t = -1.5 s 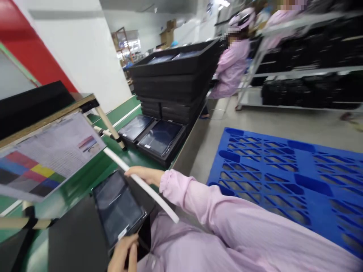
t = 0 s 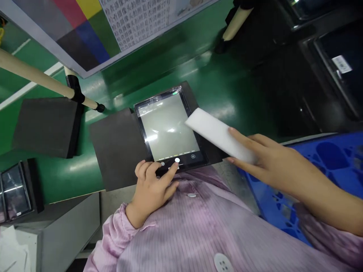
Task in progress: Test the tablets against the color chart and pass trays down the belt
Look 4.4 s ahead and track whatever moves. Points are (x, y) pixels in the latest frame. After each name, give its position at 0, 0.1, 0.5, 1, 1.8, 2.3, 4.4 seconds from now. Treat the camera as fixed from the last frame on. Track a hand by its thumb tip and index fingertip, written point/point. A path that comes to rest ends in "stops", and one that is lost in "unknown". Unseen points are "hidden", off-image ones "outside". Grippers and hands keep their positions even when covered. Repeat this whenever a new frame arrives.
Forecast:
white foam strip: (222, 137) (223, 135) (224, 136) (215, 90) (234, 122) (234, 122) hidden
black tablet with film: (169, 128) (169, 128) (169, 128) (169, 128) (169, 139) (160, 132) (160, 154)
left hand: (175, 180)/(177, 165) (177, 178)/(177, 163) (162, 178)/(165, 163) (167, 172)/(148, 148) (152, 165)/(139, 145) (149, 150)/(136, 135) (107, 193)/(99, 151)
right hand: (228, 156)/(227, 129) (229, 155)/(229, 127) (231, 156)/(231, 127) (204, 119)/(224, 87) (192, 130)/(189, 124) (197, 125)/(195, 106) unknown

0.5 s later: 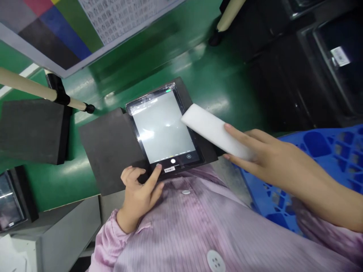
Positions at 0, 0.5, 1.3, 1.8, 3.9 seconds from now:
white foam strip: (219, 133) (209, 86) (229, 119) (229, 119) hidden
black tablet with film: (163, 128) (163, 128) (163, 141) (154, 134) (151, 174)
left hand: (158, 180)/(160, 165) (163, 174)/(142, 150) (146, 169)/(133, 148) (142, 154)/(129, 137) (93, 213)/(84, 163)
right hand: (226, 155)/(225, 125) (199, 117)/(218, 83) (186, 130)/(183, 123) (191, 128)/(188, 105) unknown

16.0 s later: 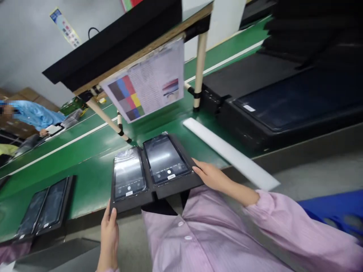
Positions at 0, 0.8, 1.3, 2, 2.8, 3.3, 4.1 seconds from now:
white foam strip: (230, 153) (179, 152) (183, 155) (227, 156) (219, 151) (217, 148) (213, 144)
black tablet with film: (166, 158) (175, 147) stops
black tablet with film: (129, 173) (140, 158) (140, 158) (140, 158) (140, 158) (140, 158) (138, 161)
black foam tray: (149, 175) (158, 161) stops
left hand: (114, 207)/(112, 200) (144, 190)/(144, 180) (145, 183)/(147, 179) (180, 172)/(182, 166) (175, 172)/(178, 167) (151, 187)/(151, 178) (128, 180)/(119, 172)
right hand: (192, 167)/(185, 161) (190, 154)/(182, 150) (195, 159)/(180, 150) (234, 166)/(217, 147) (233, 164)/(215, 147) unknown

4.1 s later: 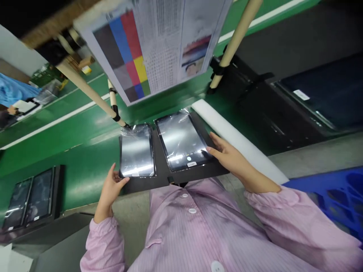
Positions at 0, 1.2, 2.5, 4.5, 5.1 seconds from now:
black tablet with film: (181, 141) (181, 141) hidden (190, 114) (168, 112)
black tablet with film: (137, 151) (166, 115) (155, 136) (125, 173) (125, 173)
left hand: (126, 174)/(115, 163) (174, 172)/(123, 154) (124, 168)/(118, 148) (179, 165)/(138, 140) (178, 159)/(127, 150)
right hand: (205, 146)/(208, 132) (229, 125)/(194, 112) (227, 138)/(193, 103) (221, 134)/(209, 113) (215, 115)/(187, 115)

